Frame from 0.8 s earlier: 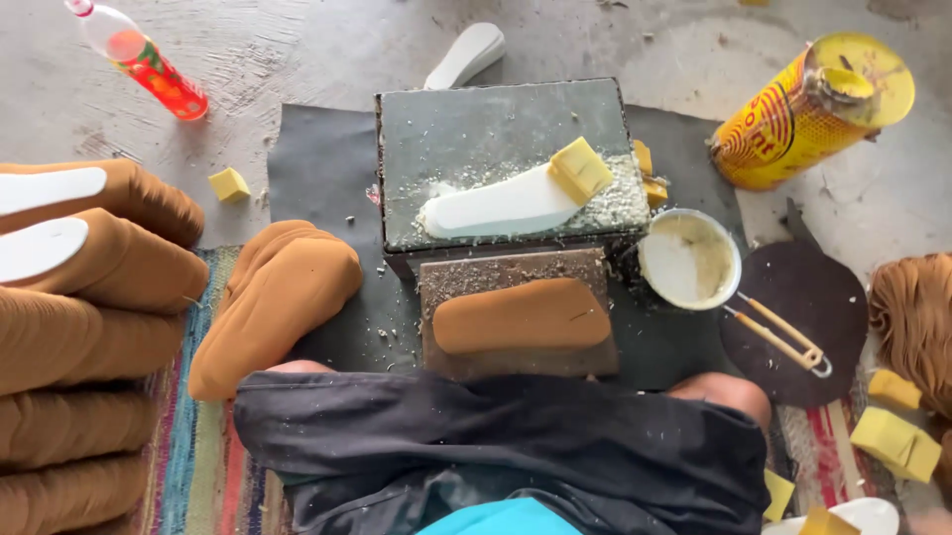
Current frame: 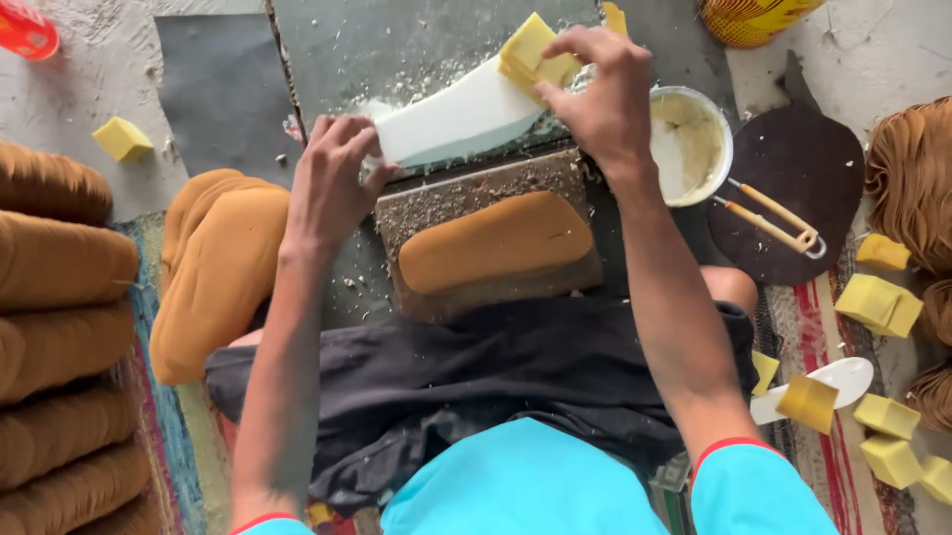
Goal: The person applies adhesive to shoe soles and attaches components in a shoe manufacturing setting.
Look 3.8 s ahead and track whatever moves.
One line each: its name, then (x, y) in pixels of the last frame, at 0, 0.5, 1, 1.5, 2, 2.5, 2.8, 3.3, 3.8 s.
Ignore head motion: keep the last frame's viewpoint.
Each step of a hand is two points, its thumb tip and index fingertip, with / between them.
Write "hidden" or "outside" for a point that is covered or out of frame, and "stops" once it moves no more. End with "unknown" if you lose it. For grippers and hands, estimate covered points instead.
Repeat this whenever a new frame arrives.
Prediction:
yellow sponge applicator: (535, 58) (698, 130) (690, 134) (574, 30) (580, 33) (403, 191) (441, 143) (574, 58) (548, 65)
white shoe insole: (458, 117) (458, 117) (458, 117) (458, 117) (458, 117) (458, 117) (458, 117) (453, 129) (413, 274)
left hand: (395, 171)/(379, 150) (391, 170)/(391, 137) (384, 169)/(393, 139) (368, 173)/(386, 137) (417, 113)/(415, 100) (476, 63)/(500, 23) (379, 177)/(387, 148) (320, 170)/(316, 154) (283, 335)/(278, 318)
right hand: (543, 83)/(561, 45) (696, 155)/(716, 124) (698, 139)/(705, 104) (564, 74)/(543, 24) (568, 76)/(573, 39) (419, 229)/(405, 190) (469, 182)/(449, 133) (575, 111)/(594, 80) (500, 201)/(505, 152)

